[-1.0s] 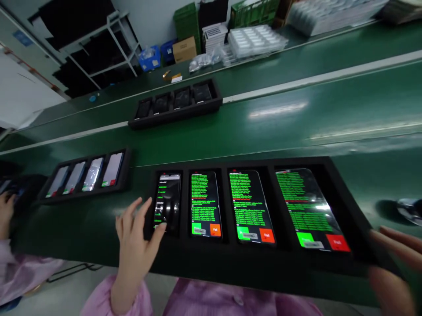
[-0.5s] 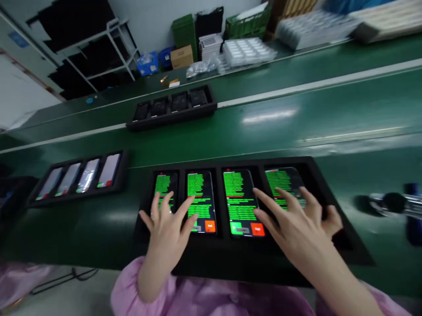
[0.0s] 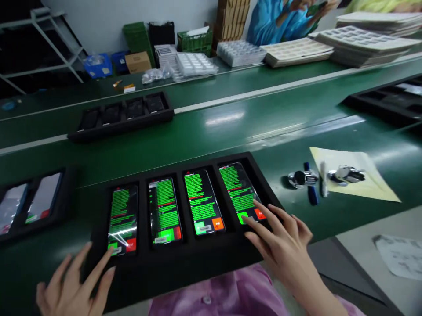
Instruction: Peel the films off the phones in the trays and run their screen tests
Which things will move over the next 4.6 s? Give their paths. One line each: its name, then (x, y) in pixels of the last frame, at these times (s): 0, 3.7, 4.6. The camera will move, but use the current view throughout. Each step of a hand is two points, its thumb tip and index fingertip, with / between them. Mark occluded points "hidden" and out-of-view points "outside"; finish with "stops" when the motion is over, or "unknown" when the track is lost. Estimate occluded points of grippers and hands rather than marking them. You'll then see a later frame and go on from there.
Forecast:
left hand: (106, 274)/(104, 250) (124, 271)/(123, 248) unknown
right hand: (258, 237)/(249, 225) (263, 216)/(251, 211) (260, 205)/(249, 196)

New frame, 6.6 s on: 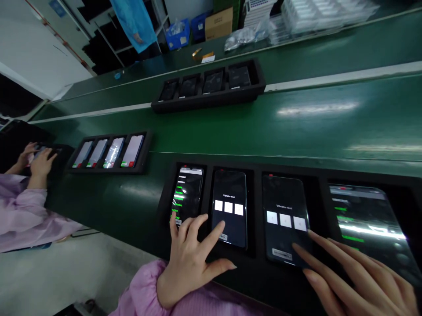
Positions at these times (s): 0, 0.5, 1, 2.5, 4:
left hand: (234, 260)/(223, 223) (231, 259)/(224, 224) (225, 254)/(225, 225) (196, 240)/(196, 220) (173, 243)/(167, 222)
right hand: (307, 266)/(296, 248) (308, 265)/(297, 248) (319, 249)/(306, 229) outside/(418, 303) (294, 276)/(278, 255)

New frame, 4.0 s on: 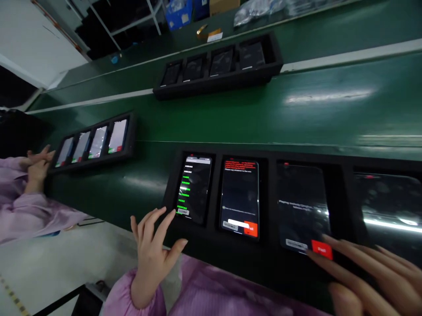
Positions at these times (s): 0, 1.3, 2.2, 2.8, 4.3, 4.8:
left hand: (181, 233)/(174, 213) (184, 231)/(179, 203) (189, 237)/(182, 211) (142, 194)/(162, 176) (228, 257)/(233, 230) unknown
right hand: (310, 268)/(295, 247) (244, 231)/(240, 220) (233, 255)/(231, 236) (242, 259)/(237, 241) outside unknown

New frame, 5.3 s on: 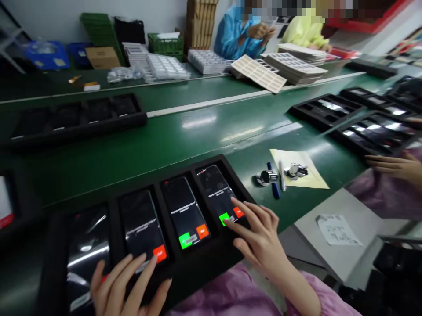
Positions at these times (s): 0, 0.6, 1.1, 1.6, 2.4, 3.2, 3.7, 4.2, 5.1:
right hand: (238, 244)/(226, 225) (210, 253)/(198, 244) (217, 227)/(205, 226) (196, 253)/(186, 243) (252, 198)/(233, 190) (214, 175)/(207, 180) (210, 186)/(205, 185) (209, 188)/(205, 186) (169, 195)/(168, 185)

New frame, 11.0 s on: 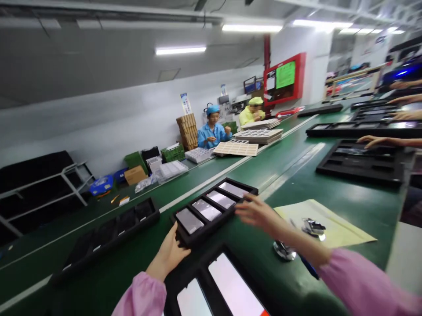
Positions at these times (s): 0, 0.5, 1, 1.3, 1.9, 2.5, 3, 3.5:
black foam tray of four phones: (214, 207) (225, 192) stops
black foam tray of four white-screen phones: (211, 288) (199, 312) outside stops
clear plastic screen film: (234, 285) (234, 285) (234, 285) (234, 285) (234, 285) outside hidden hidden
right hand: (238, 202)/(235, 201) (230, 266)/(221, 258) (238, 207)/(253, 162) (218, 252)/(219, 254) (212, 268)/(215, 274) unknown

